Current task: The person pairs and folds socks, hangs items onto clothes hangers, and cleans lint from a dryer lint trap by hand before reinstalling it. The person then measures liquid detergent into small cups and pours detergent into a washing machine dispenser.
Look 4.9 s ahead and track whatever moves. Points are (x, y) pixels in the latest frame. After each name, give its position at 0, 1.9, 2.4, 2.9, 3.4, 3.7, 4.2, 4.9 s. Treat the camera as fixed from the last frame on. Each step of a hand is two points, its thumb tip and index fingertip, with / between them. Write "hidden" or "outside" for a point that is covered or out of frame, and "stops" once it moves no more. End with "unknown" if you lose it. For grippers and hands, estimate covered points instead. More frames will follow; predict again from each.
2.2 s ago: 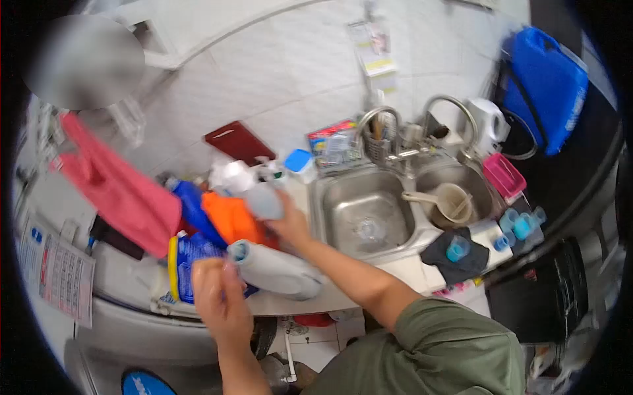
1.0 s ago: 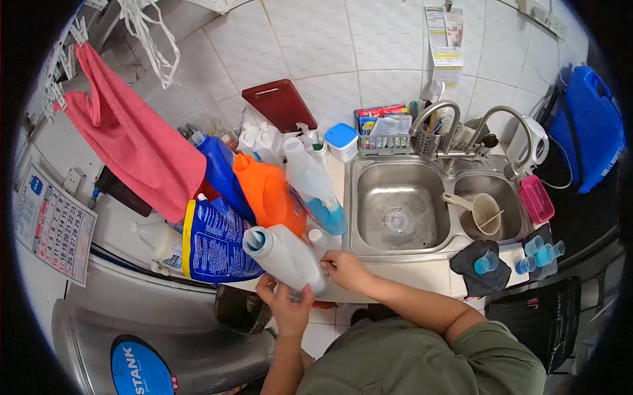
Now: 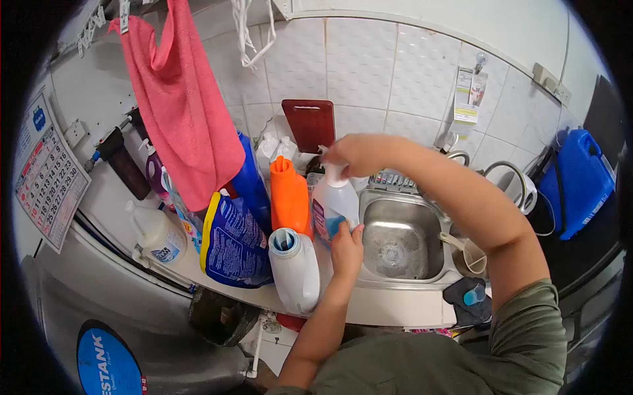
left hand: (361, 226)/(348, 226) (557, 371)/(561, 368) unknown

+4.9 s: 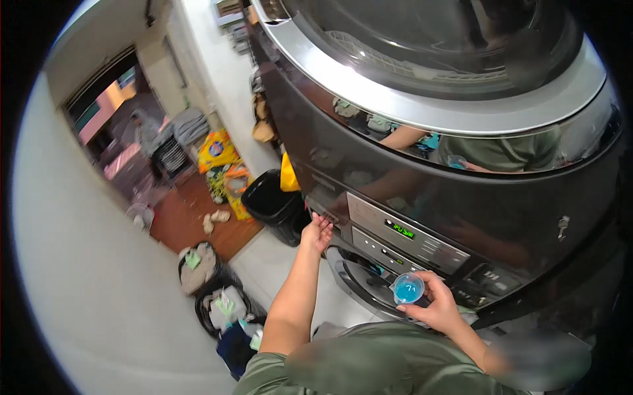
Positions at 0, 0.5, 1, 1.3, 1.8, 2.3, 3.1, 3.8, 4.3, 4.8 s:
small clear measuring cup: (408, 289) (327, 234) (309, 220) (311, 214) (283, 205) (396, 332) (463, 335) (464, 351) outside hidden
washing machine detergent drawer: (324, 214) (271, 203) (258, 212) (261, 214) (278, 200) (337, 223) (348, 220) (348, 220) hidden hidden
green paper tag in plastic sleeve: (458, 313) (458, 313) (458, 313) (458, 313) (458, 313) (458, 313) (447, 313) (441, 327) (419, 296) hidden
left hand: (315, 213)/(324, 216) (290, 236)/(297, 239) (274, 260)/(279, 263) (275, 263)/(280, 263) (299, 234)/(305, 234) (322, 213)/(323, 219) (431, 325)/(435, 313) (414, 348)/(421, 343) (417, 364)/(413, 362) (485, 387)/(490, 384)
right hand: (401, 308)/(411, 277) (316, 243)/(332, 231) (304, 215)/(311, 224) (311, 204)/(311, 216) (270, 217)/(289, 201) (379, 343)/(407, 321) (456, 348)/(466, 330) (457, 358)/(466, 343) outside unknown

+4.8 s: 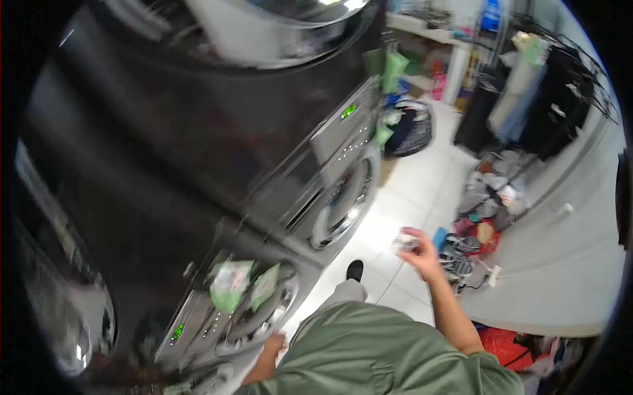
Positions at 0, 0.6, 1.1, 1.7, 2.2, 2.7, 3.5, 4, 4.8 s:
small clear measuring cup: (405, 243) (467, 90) (464, 38) (474, 22) (465, 29) stops
wide cup of light blue detergent: hidden hidden (460, 33) (460, 33) (460, 33) (460, 33) (463, 27) (470, 15) (466, 13)
small blue-tinted measuring cup: hidden hidden (455, 29) (455, 29) (455, 29) (455, 29) (459, 26) (464, 16) (463, 18)
left hand: (287, 337)/(286, 330) (387, 142)/(385, 140) (410, 108)/(406, 109) (415, 75)/(412, 75) (423, 63)/(421, 64) (440, 19)/(439, 18) (458, 24)/(460, 24) (463, 15)/(465, 13) (462, 18)/(462, 13)
right hand: (399, 256)/(404, 234) (461, 91)/(468, 87) (462, 37)/(465, 37) (472, 22)/(477, 20) (464, 29)/(467, 27) (459, 26)/(465, 26) (459, 24)/(466, 23) (464, 13)/(471, 12) (464, 12)/(467, 8)

